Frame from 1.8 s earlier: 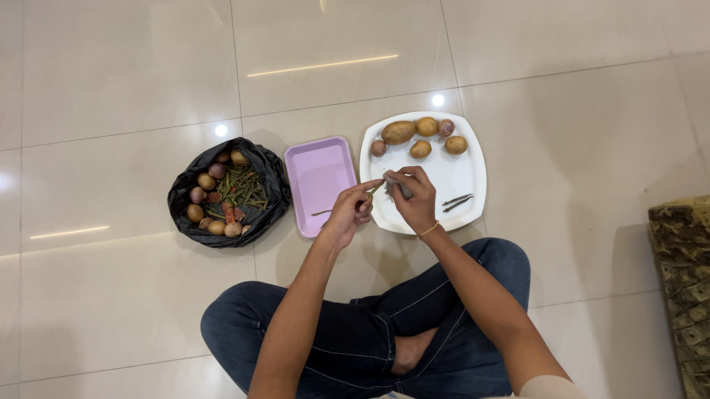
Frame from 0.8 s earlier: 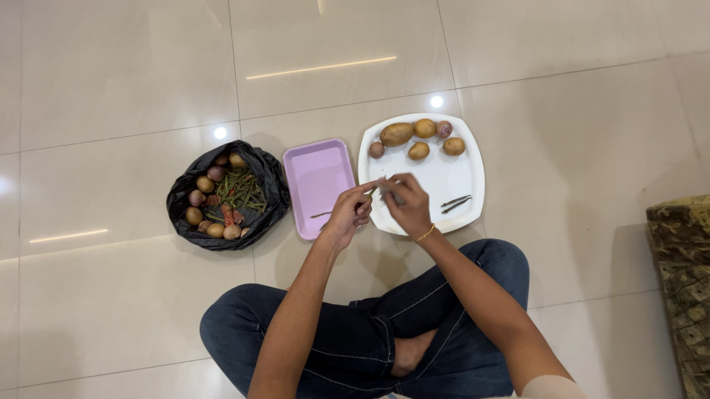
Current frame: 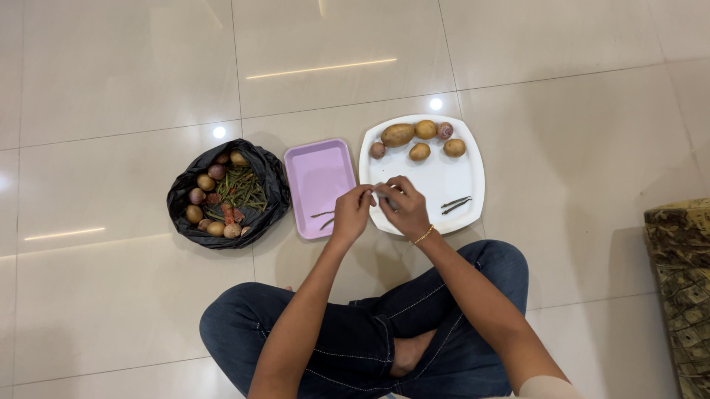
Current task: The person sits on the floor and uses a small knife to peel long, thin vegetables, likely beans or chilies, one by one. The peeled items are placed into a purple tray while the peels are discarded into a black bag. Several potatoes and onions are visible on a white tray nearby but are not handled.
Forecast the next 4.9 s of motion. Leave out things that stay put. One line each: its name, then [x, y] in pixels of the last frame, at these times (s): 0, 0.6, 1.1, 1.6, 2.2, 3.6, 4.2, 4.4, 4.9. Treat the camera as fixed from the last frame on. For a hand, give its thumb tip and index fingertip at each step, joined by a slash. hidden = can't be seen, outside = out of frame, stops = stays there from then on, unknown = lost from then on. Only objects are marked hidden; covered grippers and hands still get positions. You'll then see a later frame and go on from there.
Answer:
small gray knife: [387, 197] [385, 201] [392, 193] [388, 202] [389, 200] [399, 188] [395, 193] [394, 197] [390, 192]
right hand: [382, 197]/[378, 186] [382, 201]/[376, 190] [387, 191]/[383, 181] [382, 200]/[375, 191] [384, 200]/[379, 190] [394, 187]/[391, 175] [388, 191]/[384, 181] stops

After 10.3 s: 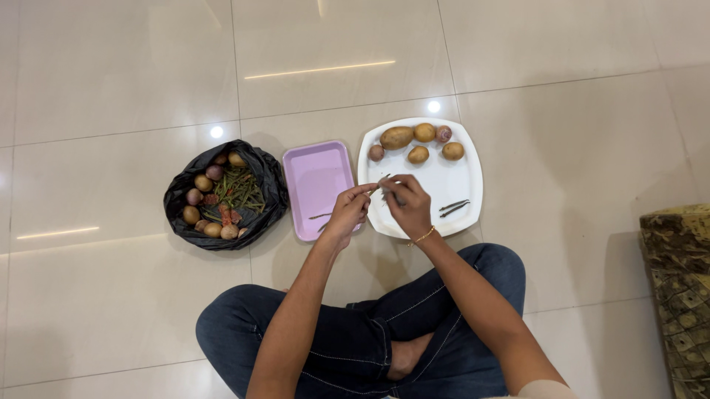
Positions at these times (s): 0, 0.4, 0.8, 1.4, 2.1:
thin green bean: [374, 188] [376, 188] [376, 190] [373, 197] [319, 209]
small gray knife: [392, 192] [388, 198] [383, 202] [392, 196] [411, 179]
left hand: [366, 198]/[378, 187] [366, 197]/[378, 187] [366, 198]/[380, 184] [363, 201]/[378, 188] [310, 215]/[313, 208]
right hand: [388, 192]/[384, 181] [384, 197]/[379, 187] [381, 202]/[375, 192] [388, 196]/[382, 185] [407, 177]/[404, 165]

